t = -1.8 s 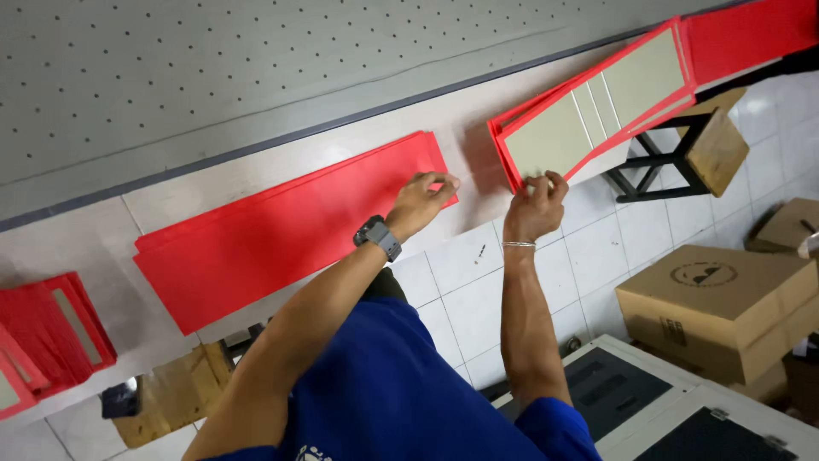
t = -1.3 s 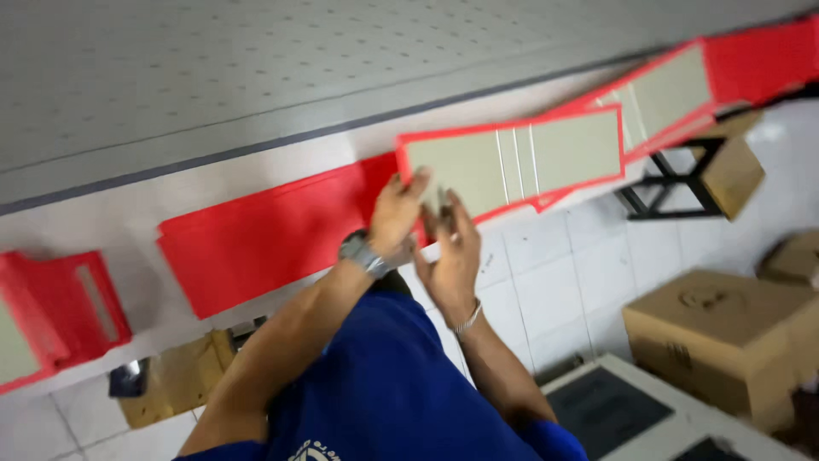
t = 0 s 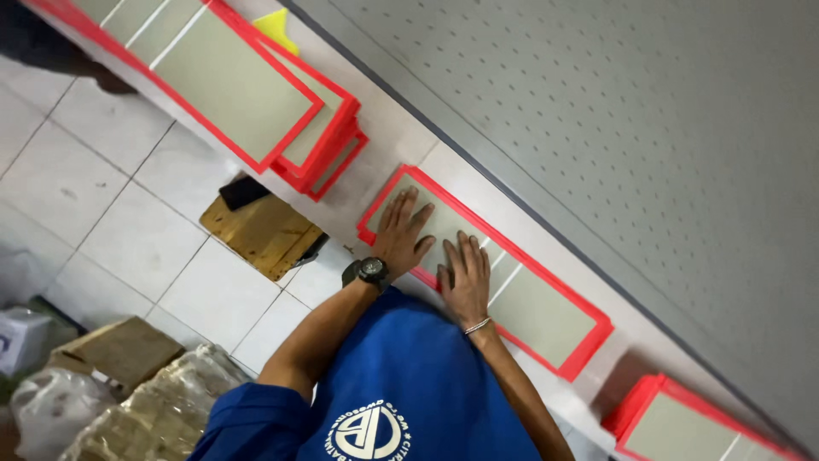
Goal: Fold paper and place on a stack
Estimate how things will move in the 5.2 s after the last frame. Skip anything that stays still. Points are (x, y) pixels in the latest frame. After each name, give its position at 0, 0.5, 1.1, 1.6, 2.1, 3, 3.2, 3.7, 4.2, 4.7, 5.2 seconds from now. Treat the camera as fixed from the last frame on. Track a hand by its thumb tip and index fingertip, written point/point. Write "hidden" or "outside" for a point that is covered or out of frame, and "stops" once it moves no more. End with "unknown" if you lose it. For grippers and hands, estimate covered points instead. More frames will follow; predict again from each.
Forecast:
red paper sheet with white back: hidden outside outside outside (523, 219) (496, 292) (498, 291) (494, 281) (502, 281) (510, 284) (510, 284)
left hand: (436, 237)/(433, 205) (404, 148)/(399, 116) (350, 34)/outside (484, 62)/(525, 24) (499, 256)/(500, 273) (392, 176)/(389, 170) (395, 175)/(393, 173) (399, 173)/(390, 169) (389, 174)/(384, 171) stops
right hand: (439, 266)/(444, 241) (401, 225)/(397, 197) (431, 208)/(431, 176) (468, 187)/(511, 156) (525, 235)/(575, 205) (618, 367)/(621, 360) (617, 364)/(617, 354) (600, 357)/(611, 353) (593, 337)/(596, 330) stops

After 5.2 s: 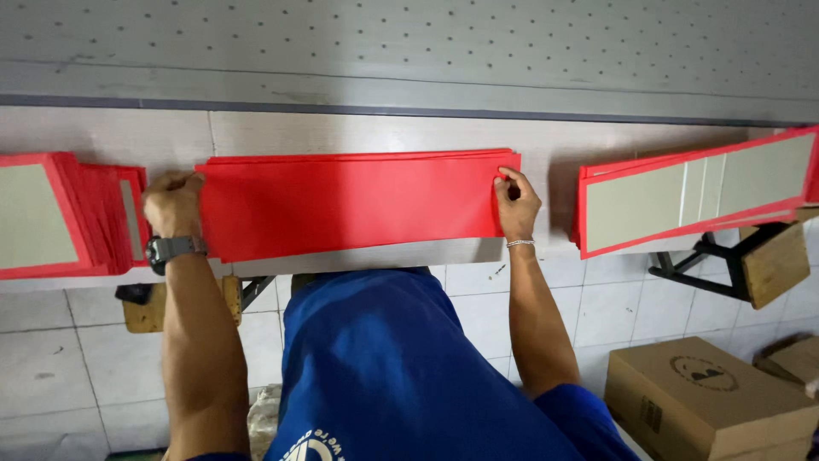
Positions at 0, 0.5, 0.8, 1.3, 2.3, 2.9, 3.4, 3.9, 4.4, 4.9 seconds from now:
red-edged grey cover board: (701, 190) (701, 190) (701, 190) (701, 190) (558, 195) (380, 197) stops
red paper sheet with white back: (358, 205) (340, 207) (327, 217) (327, 217) (327, 217) hidden hidden hidden hidden hidden
left hand: (200, 176)/(195, 177) (230, 155)/(205, 152) (431, 197)/(437, 175) (248, 197)/(187, 178) (455, 187)/(453, 186) (224, 183)/(210, 163) (302, 195)/(294, 177) (124, 82)/(70, 49) outside (33, 23)/outside
right hand: (500, 179)/(499, 170) (477, 184)/(491, 171) (428, 179)/(452, 154) (429, 182)/(463, 156) (424, 236)/(444, 206) (415, 207)/(442, 173) (373, 206)/(376, 175) (304, 194)/(284, 164) (307, 161)/(304, 129) (304, 163)/(314, 118)

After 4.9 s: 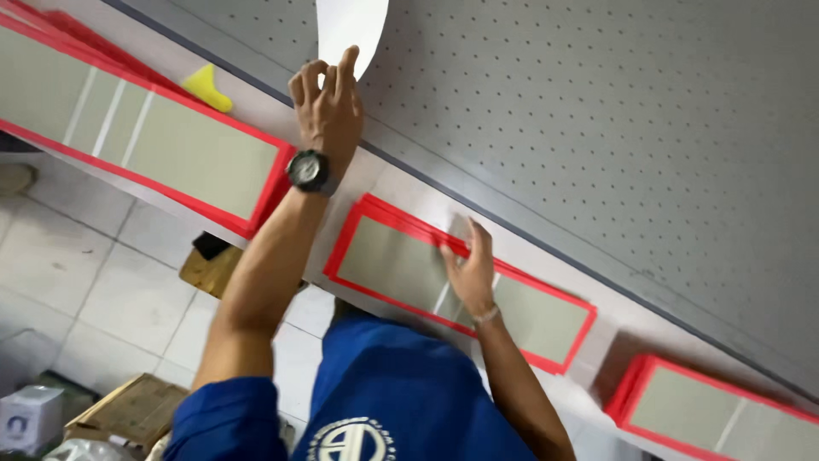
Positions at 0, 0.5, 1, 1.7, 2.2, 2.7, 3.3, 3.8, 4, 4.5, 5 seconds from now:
red paper sheet with white back: (351, 28) (524, 408) (416, 277) (473, 317) (474, 313) (469, 310) (468, 298) (460, 291) (463, 290) (469, 296) (469, 296)
left hand: (346, 82)/(349, 49) (477, 371)/(491, 359) (258, 188)/(240, 190) (354, 215)/(343, 216) (351, 217)/(344, 218) (351, 215)/(345, 214) (344, 211)/(335, 205) (330, 207)/(324, 203) (313, 204)/(317, 207) (450, 268)/(443, 246) (423, 277)/(421, 242)
right hand: (444, 246)/(470, 218) (471, 242)/(551, 210) (585, 329)/(604, 315) (611, 360)/(607, 351) (607, 353)/(603, 345) (602, 351)/(604, 345) (583, 329)/(590, 322) (579, 320)/(586, 315) (571, 311)/(578, 305) (561, 318)/(588, 319) (563, 319)/(593, 318)

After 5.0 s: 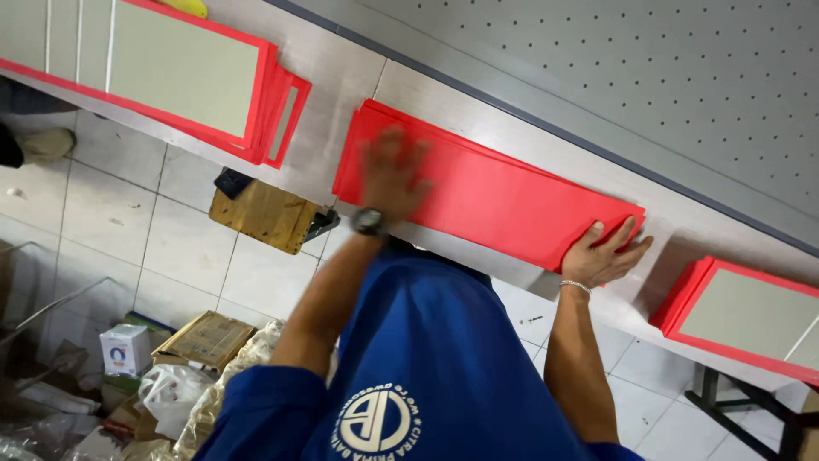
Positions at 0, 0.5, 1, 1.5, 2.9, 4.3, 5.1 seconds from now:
red-edged grey cover board: (774, 321) (774, 321) (783, 323) (530, 206) (487, 191) (483, 198) (483, 198)
left hand: (435, 182)/(429, 141) (413, 154)/(393, 118) (550, 219)/(548, 195) (411, 145)/(405, 149) (440, 179)/(433, 149) outside outside
right hand: (600, 221)/(636, 216) (677, 278)/(749, 309) (635, 296)/(670, 287) (508, 231)/(538, 214) (492, 220)/(529, 202) (447, 172)/(454, 145) (477, 148)/(531, 111)

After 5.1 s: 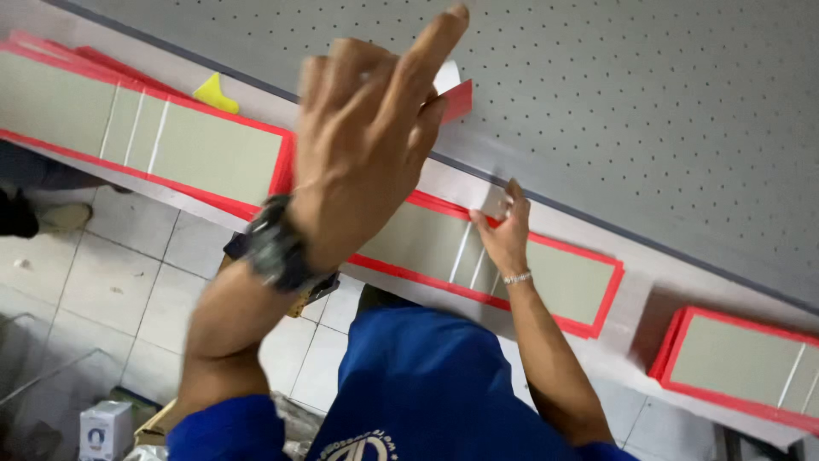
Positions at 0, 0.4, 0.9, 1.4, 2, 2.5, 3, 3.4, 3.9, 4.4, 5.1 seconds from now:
red-edged grey cover board: (774, 371) (774, 371) (774, 371) (774, 371) (774, 371) (774, 371) (774, 371) (774, 371) (774, 371) (774, 371) (614, 293)
red paper sheet with white back: (449, 92) (386, 149) (477, 252) (486, 273) (485, 266) (469, 259) (468, 259) (477, 255) stops
left hand: (418, 93)/(453, 22) (249, 127)/(262, 161) (347, 171)/(323, 151) (368, 198)/(355, 194) (369, 198)/(358, 197) (356, 199)/(342, 194) (353, 199)/(340, 194) (500, 246)/(504, 216) (471, 257)/(475, 227) (470, 238)/(458, 201) (453, 221)/(452, 228)
right hand: (471, 213)/(515, 181) (528, 224)/(565, 203) (615, 304)/(661, 289) (611, 321)/(648, 299) (604, 311)/(631, 295) (595, 293)/(610, 277) (589, 289)/(606, 272) (578, 282)/(606, 271) (580, 289)/(607, 276) (645, 350)/(705, 358) (520, 294)/(548, 283)

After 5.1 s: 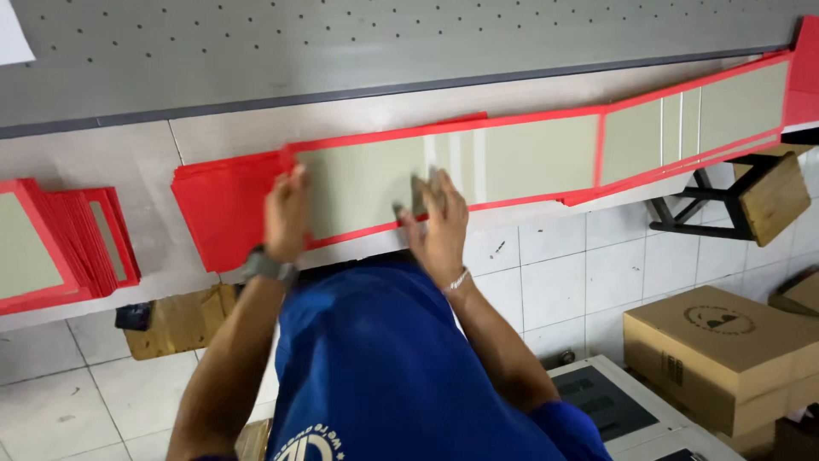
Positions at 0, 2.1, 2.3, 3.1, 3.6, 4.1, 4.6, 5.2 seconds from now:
red-edged grey cover board: (450, 172) (351, 213) hidden hidden hidden hidden hidden hidden
red paper sheet with white back: (13, 36) (457, 127) (404, 195) (357, 205) (339, 203) (338, 195) stops
left hand: (305, 172)/(313, 178) (257, 165)/(236, 153) (230, 193)/(210, 191) (213, 215)/(193, 218) (208, 214)/(182, 218) (205, 215)/(179, 219) (286, 167)/(258, 150) (307, 193)/(282, 166)

